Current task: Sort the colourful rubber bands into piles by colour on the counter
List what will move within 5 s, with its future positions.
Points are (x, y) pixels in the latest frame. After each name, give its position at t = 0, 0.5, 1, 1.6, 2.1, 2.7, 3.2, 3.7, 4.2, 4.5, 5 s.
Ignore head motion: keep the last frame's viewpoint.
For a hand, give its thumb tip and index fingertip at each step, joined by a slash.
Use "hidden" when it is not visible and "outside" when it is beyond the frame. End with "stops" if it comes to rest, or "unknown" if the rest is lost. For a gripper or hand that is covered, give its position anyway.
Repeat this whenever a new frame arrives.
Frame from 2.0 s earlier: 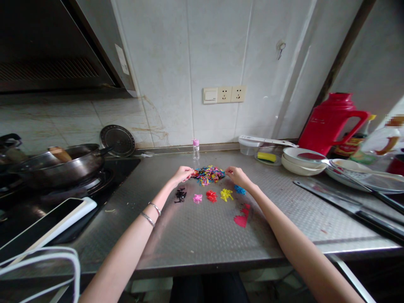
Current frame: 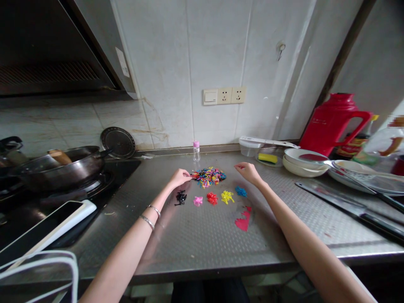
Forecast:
black rubber band: (192, 178) (190, 178) (182, 195) hidden hidden hidden hidden hidden hidden hidden hidden
yellow rubber band: hidden hidden hidden hidden (222, 176) (227, 189) hidden hidden hidden hidden hidden
left hand: (192, 178)/(191, 179) (190, 180)/(190, 181) (180, 197)/(181, 193) (188, 175)/(186, 178) (191, 176)/(189, 179) (194, 180)/(193, 182) (199, 177)/(198, 178) (206, 186)/(204, 184) (206, 185)/(203, 185) (203, 183)/(203, 185) (199, 177)/(199, 177)
right hand: (237, 168)/(235, 168) (235, 171)/(233, 171) (226, 176)/(223, 176) (219, 184)/(215, 185) (223, 176)/(222, 177) (229, 192)/(227, 193) (230, 180)/(230, 182) stops

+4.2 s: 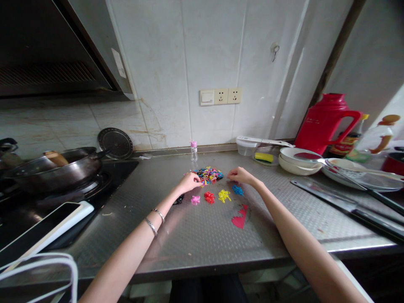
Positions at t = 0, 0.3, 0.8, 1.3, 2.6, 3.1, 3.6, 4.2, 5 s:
red rubber band: hidden hidden (195, 177) (195, 176) (209, 195) hidden hidden hidden hidden
pink rubber band: hidden hidden hidden hidden hidden hidden hidden (217, 174) (196, 195)
left hand: (203, 184)/(200, 184) (200, 182)/(200, 184) (196, 177)/(196, 177) (197, 176)/(197, 178) (208, 196)/(209, 196) (206, 183)/(204, 185) (201, 177)/(199, 181) (198, 175)/(197, 179) (197, 174)/(195, 178)
right hand: (229, 179)/(229, 180) (229, 179)/(230, 181) (229, 178)/(229, 181) (229, 178)/(230, 181) (224, 177)/(220, 174) (216, 180)/(213, 179) (215, 179)/(213, 179) (216, 175)/(214, 176) (198, 200)/(196, 200)

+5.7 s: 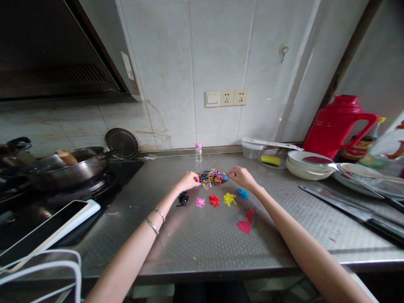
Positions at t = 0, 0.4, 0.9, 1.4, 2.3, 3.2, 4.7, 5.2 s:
red rubber band: hidden (200, 183) (210, 183) (214, 197) hidden hidden hidden hidden
blue rubber band: hidden hidden hidden hidden (227, 177) (241, 182) hidden hidden
left hand: (201, 184)/(199, 184) (200, 184)/(200, 185) (210, 182)/(210, 183) (214, 200)/(212, 199) (200, 178)/(197, 183) (200, 179)/(198, 184) (200, 166)/(199, 168) (200, 170)/(199, 172)
right hand: (228, 175)/(228, 176) (230, 175)/(230, 177) (232, 174)/(232, 176) (230, 178)/(228, 177) (228, 177)/(227, 177) (242, 181)/(244, 182) (229, 174)/(223, 174) (230, 168)/(225, 167)

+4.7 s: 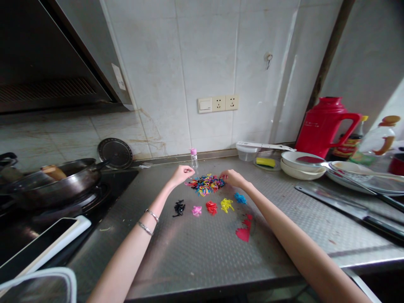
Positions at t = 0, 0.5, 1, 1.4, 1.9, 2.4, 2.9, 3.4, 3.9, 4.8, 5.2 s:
blue rubber band: hidden (222, 173) (203, 179) (203, 178) (214, 171) (239, 186) hidden hidden hidden hidden hidden
blue rubber band: hidden hidden hidden hidden hidden hidden hidden hidden (198, 190) (224, 190) (241, 196)
left hand: (195, 173)/(195, 174) (195, 177)/(195, 179) (207, 186)/(206, 180) (206, 184)/(202, 189) (198, 182)/(198, 176) (197, 182)/(198, 182) (199, 188)/(199, 189) (199, 190)/(200, 190) (198, 191)/(199, 191) (224, 191)/(225, 192) (241, 196)/(244, 193)
right hand: (226, 179)/(220, 179) (226, 173)/(221, 172) (209, 180)/(203, 176) (209, 182)/(203, 176) (220, 174)/(214, 170) (246, 186)/(238, 184) (236, 185)/(232, 184) (220, 182)/(218, 182) (224, 181)/(222, 182) (233, 178)/(229, 177) (235, 177)/(231, 177)

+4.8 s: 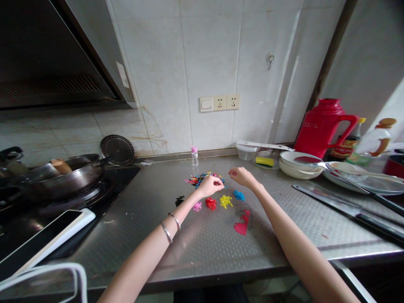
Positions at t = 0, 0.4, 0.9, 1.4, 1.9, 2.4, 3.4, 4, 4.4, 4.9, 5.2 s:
blue rubber band: (223, 187) (240, 193) hidden hidden hidden hidden hidden hidden hidden hidden hidden
blue rubber band: hidden hidden hidden (223, 178) (226, 175) (239, 188) hidden hidden hidden hidden hidden
pink rubber band: hidden hidden hidden hidden hidden hidden hidden hidden (198, 183) (196, 182) (196, 201)
left hand: (224, 187)/(224, 189) (239, 193)/(242, 190) (201, 174)/(203, 174) (184, 174)/(186, 175) (188, 176)/(190, 178) (193, 180)/(194, 182) (205, 191)/(202, 190) (202, 189)/(203, 190) (199, 183)/(200, 185) (196, 184)/(197, 185) (195, 200)/(194, 201)
right hand: (232, 176)/(229, 175) (234, 175)/(230, 175) (229, 181)/(226, 178) (225, 180)/(222, 178) (231, 178)/(226, 176) (245, 187)/(238, 187) (217, 181)/(214, 182) stops

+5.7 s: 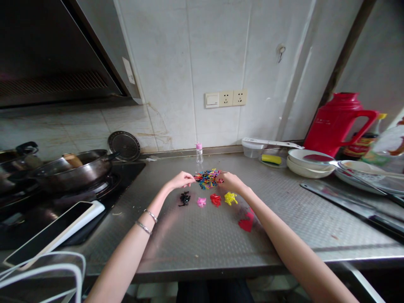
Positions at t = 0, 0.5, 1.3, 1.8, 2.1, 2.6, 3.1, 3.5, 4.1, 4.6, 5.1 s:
blue rubber band: hidden hidden hidden hidden (214, 175) (208, 179) (222, 168) (246, 185) hidden hidden hidden
left hand: (196, 181)/(196, 184) (194, 178)/(194, 181) (193, 179)/(194, 182) (194, 179)/(195, 182) (204, 181)/(204, 179) (210, 185)/(209, 184) (204, 182)/(204, 182) (203, 180)/(203, 183) (199, 180)/(199, 181) (201, 185)/(202, 185) (202, 187)/(203, 187)
right hand: (220, 183)/(217, 184) (217, 183)/(217, 186) (223, 181)/(221, 183) (229, 179)/(227, 180) (218, 178)/(216, 179) (212, 180)/(211, 182) (226, 171)/(225, 171) (252, 187)/(250, 188) (232, 170)/(230, 171) (223, 176)/(220, 176) (226, 177)/(223, 176)

